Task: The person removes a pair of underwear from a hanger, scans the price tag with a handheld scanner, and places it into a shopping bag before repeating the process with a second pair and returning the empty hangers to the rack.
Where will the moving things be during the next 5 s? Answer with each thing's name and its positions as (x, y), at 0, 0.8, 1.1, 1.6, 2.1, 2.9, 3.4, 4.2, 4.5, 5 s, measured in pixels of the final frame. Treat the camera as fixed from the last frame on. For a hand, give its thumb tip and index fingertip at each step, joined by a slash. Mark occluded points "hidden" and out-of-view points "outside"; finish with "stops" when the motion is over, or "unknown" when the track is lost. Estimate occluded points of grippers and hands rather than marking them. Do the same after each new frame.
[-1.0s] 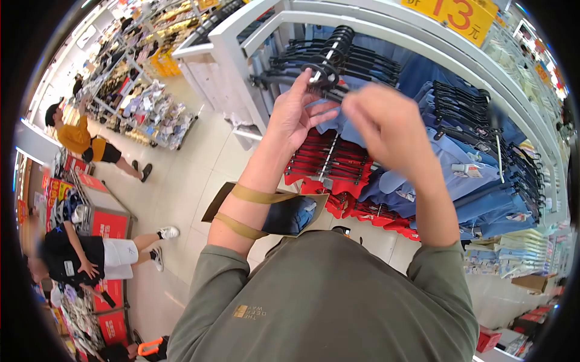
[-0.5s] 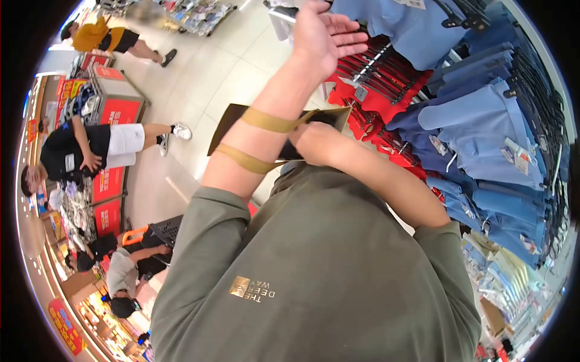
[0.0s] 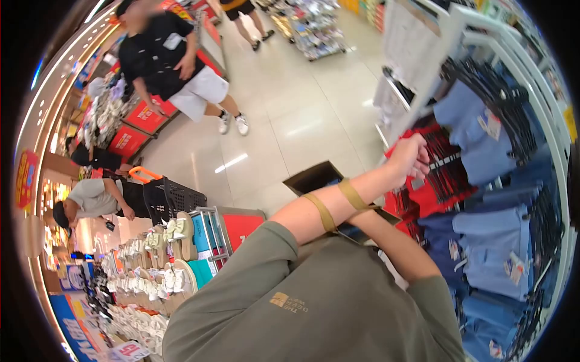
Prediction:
blue underwear: hidden (384, 201) (408, 264) (460, 297) (427, 314) (421, 303) (421, 290) (411, 292) (410, 301) (412, 299)
brown paper shopping bag: (331, 195) (248, 206) (270, 239) (338, 303) (351, 276) (335, 256) (368, 273) (360, 283) (356, 278) (354, 281)
left hand: (424, 140)/(425, 156) (326, 116)/(387, 164) (396, 253)/(425, 218) (454, 283)/(458, 283) (444, 259)/(444, 268) (440, 237)/(438, 233) (440, 266)/(439, 265) (432, 278)/(434, 271) (429, 283)/(427, 279) (424, 290)/(430, 283)
right hand: (322, 205)/(320, 194) (460, 184)/(444, 193) (460, 231)/(457, 256) (385, 319)/(418, 318) (408, 354)/(420, 346) (452, 297)/(449, 285) (423, 295)/(420, 288) (414, 296)/(419, 295) (418, 300)/(428, 293) (426, 292)/(435, 287)

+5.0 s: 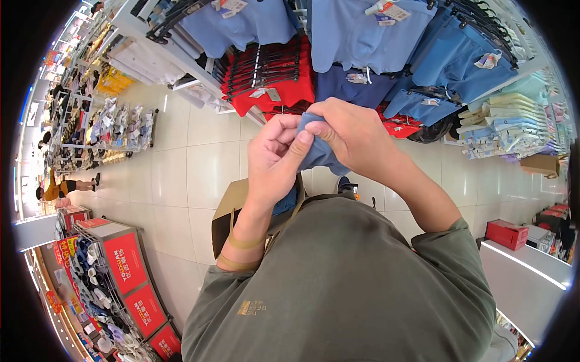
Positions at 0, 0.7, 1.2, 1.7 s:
blue underwear: (317, 149) (220, 154) (186, 166) (155, 155)
black plastic clip hanger: (199, 4) (199, 4) (197, 13) (185, 63)
brown paper shopping bag: (254, 213) (193, 234) (165, 232) (149, 214)
left hand: (308, 131)/(311, 120) (213, 147)/(213, 143) (176, 153)/(177, 147) (140, 137)/(145, 128)
right hand: (309, 130)/(314, 115) (210, 7)/outside outside (215, 63)/(220, 61)

